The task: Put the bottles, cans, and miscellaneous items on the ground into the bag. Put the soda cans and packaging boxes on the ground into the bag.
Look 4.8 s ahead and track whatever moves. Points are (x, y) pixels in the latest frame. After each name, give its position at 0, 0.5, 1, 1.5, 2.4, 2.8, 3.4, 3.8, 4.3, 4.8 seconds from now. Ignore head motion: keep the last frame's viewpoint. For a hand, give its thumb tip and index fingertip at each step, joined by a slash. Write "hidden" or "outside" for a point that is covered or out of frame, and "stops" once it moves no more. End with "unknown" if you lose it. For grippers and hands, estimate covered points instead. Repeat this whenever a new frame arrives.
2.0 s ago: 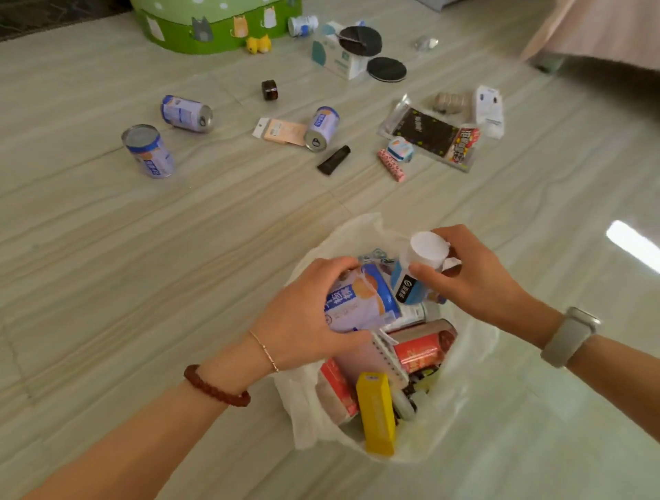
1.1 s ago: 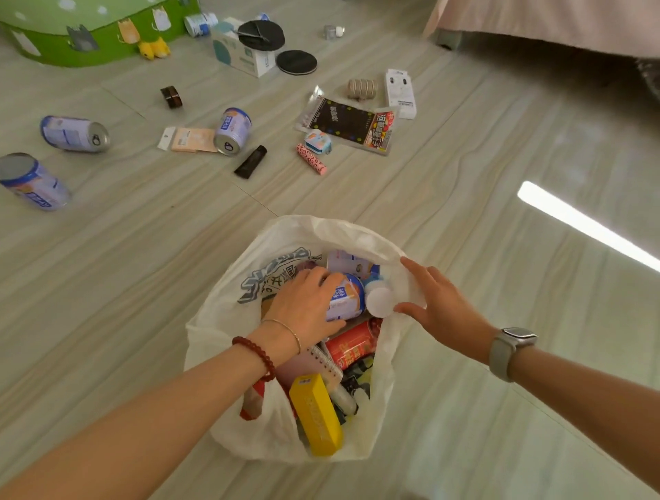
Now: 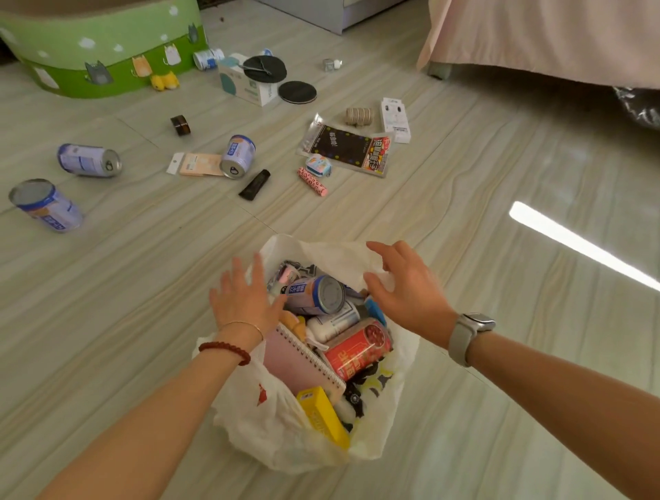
white plastic bag: (315, 361) (311, 351) (313, 338) stops
purple drink can: (89, 161) (89, 161) (89, 161) (89, 161) (89, 161) (89, 161) (95, 164) (42, 95) (118, 60) (314, 302)
purple drink can: (46, 205) (46, 205) (46, 205) (46, 205) (46, 205) (46, 205) (51, 200) (80, 134) (196, 144) (348, 348)
left hand: (282, 294)/(256, 254) (258, 277)/(245, 287) unknown
right hand: (366, 267)/(366, 236) (351, 264)/(354, 241) unknown

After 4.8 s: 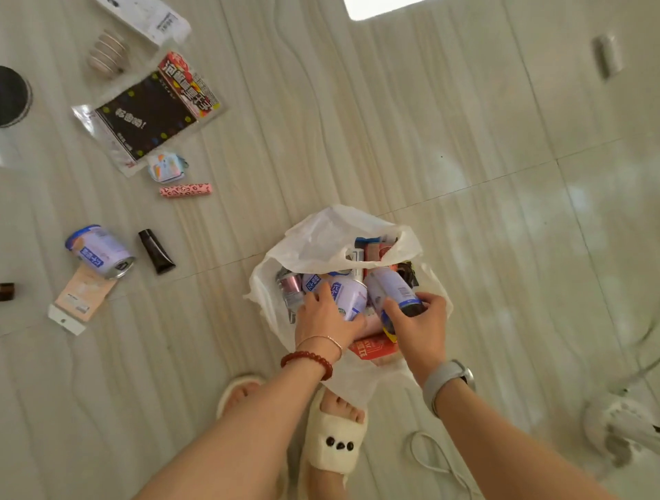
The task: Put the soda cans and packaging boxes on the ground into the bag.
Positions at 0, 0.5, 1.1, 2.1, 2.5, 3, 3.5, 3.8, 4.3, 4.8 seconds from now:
purple drink can: (348, 296) (337, 289) (315, 287) stops
purple drink can: (393, 292) (370, 278) (359, 282) stops
purple drink can: (101, 252) (101, 252) (101, 252) (101, 252) (96, 262) (184, 277) (386, 302) (380, 322) (370, 337) (370, 337)
flat peach package: (82, 296) (82, 296) (82, 296) (55, 284) (57, 292) (38, 276) (318, 256) (368, 217) stops
left hand: (361, 309)/(326, 276) (352, 303)/(331, 280) (251, 359)/(246, 332) (71, 302)/(57, 289) (85, 308)/(73, 310) (114, 306)/(137, 283) (319, 278)/(322, 269) (320, 271)/(311, 255) (360, 258)/(346, 257) (313, 178)/(305, 207)
right hand: (384, 301)/(412, 294) (375, 302)/(394, 274) (334, 352)/(332, 321) (81, 272)/(107, 238) (102, 279)/(128, 257) (194, 309)/(239, 298) (383, 313)/(407, 337) (363, 334)/(388, 353) (384, 369)/(413, 359) (432, 332)/(411, 339)

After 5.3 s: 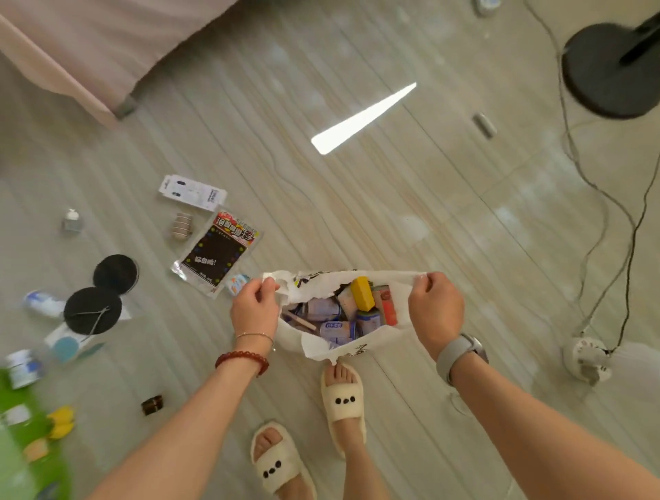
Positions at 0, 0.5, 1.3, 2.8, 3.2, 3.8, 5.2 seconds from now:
white plastic bag: (345, 312) (323, 304) (333, 315) stops
small dark jar: (153, 404) (153, 404) (152, 402) (299, 318) (302, 324) hidden hidden
black cosmetic tube: hidden hidden (239, 331) (343, 288) (347, 298) hidden hidden
left hand: (268, 274)/(277, 290) (248, 316)/(252, 313) (170, 394)/(139, 394) (306, 324)/(309, 301) (308, 331)/(310, 308) (306, 321)/(295, 290) (233, 280)/(218, 272)
right hand: (424, 271)/(417, 280) (359, 287)/(360, 261) (235, 345)/(232, 330) (340, 291)/(332, 279) (342, 300)/(340, 284) (329, 297)/(326, 279) (264, 267)/(260, 259)

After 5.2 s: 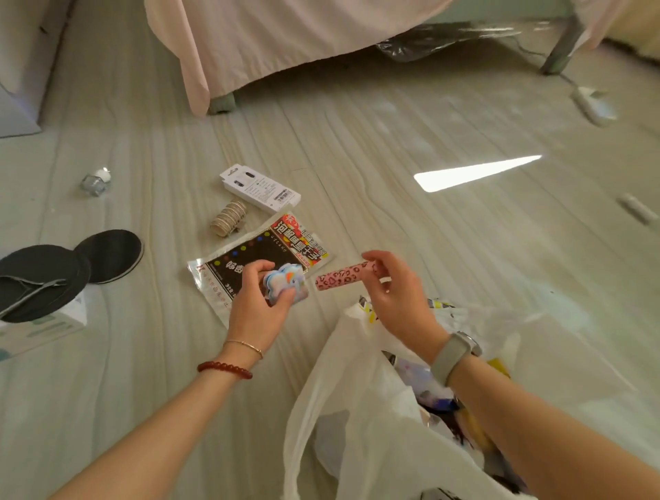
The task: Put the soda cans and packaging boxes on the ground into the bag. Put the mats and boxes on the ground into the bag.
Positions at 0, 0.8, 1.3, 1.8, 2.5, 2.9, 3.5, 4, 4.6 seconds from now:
small light-blue patterned case: (284, 282) (487, 460) (487, 460) (487, 460) (487, 460) (487, 460) (487, 460) hidden hidden
pink leopard-print tube: (345, 275) outside outside outside outside outside outside hidden hidden
black and silver snack packet: (258, 263) (258, 263) (258, 263) (245, 268) (215, 287) (180, 270) (527, 220) (602, 436) (566, 461)
black round mats with metal nippers: (37, 282) (37, 282) (37, 282) (37, 282) (38, 271) (134, 298) (399, 322) (418, 335) (410, 343)
left hand: (294, 284)/(275, 261) (404, 323)/(398, 304) (216, 363)/(181, 328) (181, 355)/(178, 335) (43, 289)/(32, 266) (107, 302)/(104, 285) (373, 284)/(391, 295) (410, 307)/(407, 300) (401, 318)/(399, 308)
right hand: (363, 267)/(358, 254) (456, 311)/(431, 299) (229, 316)/(244, 285) (234, 316)/(242, 293) (216, 335)/(214, 322) (238, 289)/(223, 265) (600, 234)/(590, 196) (568, 349)/(524, 324) (515, 361)/(485, 336)

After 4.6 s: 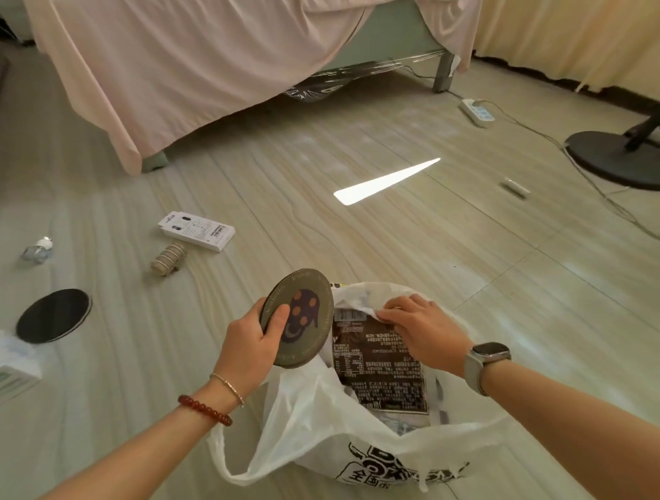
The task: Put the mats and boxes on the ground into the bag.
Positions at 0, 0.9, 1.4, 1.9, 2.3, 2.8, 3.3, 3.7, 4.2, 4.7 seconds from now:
white plastic bag: (366, 402) (375, 380) (374, 391) (355, 357) stops
black and silver snack packet: (379, 361) (370, 340) stops
black round mats with metal nippers: (297, 318) (389, 360) (387, 389) stops
twine roll: (168, 259) (168, 259) (168, 259) (168, 259) (168, 259) (168, 259) (168, 259) (171, 248) (146, 313) (283, 282)
white and teal box: (16, 367) (16, 367) (16, 367) (16, 367) (16, 367) (16, 367) (16, 367) outside outside (179, 280)
left hand: (283, 299)/(287, 295) (394, 413)/(398, 364) (345, 305)/(331, 272) (334, 302)/(322, 269) (285, 304)/(282, 293) (4, 300)/(15, 286) outside (27, 367)/outside (21, 368)/outside (178, 287)/(162, 234)
right hand: (391, 318)/(371, 305) (445, 275)/(436, 284) (412, 284)/(404, 293) (424, 255)/(421, 233) (334, 265)/(333, 263) (139, 277)/(143, 267) (116, 280)/(102, 268) (167, 266)/(158, 260) (142, 299)/(139, 305) (300, 270)/(287, 260)

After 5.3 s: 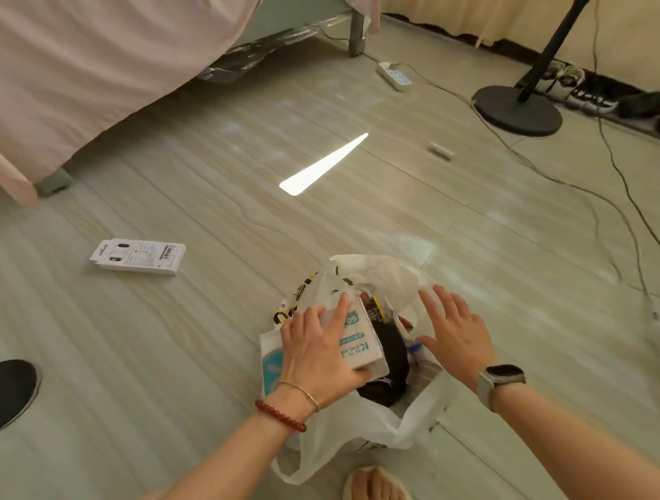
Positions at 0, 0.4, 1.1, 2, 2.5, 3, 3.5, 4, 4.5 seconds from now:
white plastic bag: (366, 361) (378, 350) (370, 350) (246, 351) stops
twine roll: (370, 353) (428, 379) (428, 379) hidden hidden hidden hidden hidden hidden
white and teal box: (322, 348) (356, 341) (387, 336) hidden hidden hidden hidden (464, 338) (464, 338)
black round mat: (14, 392) (14, 392) (14, 392) (14, 392) (4, 398) (12, 398) (38, 343) (156, 314) (228, 316)
flat white product box: (138, 256) (138, 256) (138, 256) (138, 256) (130, 250) (139, 265) (114, 279) (190, 275) (356, 321)
left hand: (379, 368)/(345, 288) (430, 354)/(386, 295) (401, 341)/(398, 306) outside (8, 390)/outside (19, 387)/outside outside (116, 299)/(113, 284) (206, 303)/(194, 286)
right hand: (416, 333)/(421, 286) (461, 285)/(457, 291) (449, 291)/(442, 262) (108, 312)/(103, 299) (136, 263)/(141, 245) (149, 282)/(150, 257) (99, 285)/(115, 281) (191, 285)/(192, 276) (360, 315)/(370, 295)

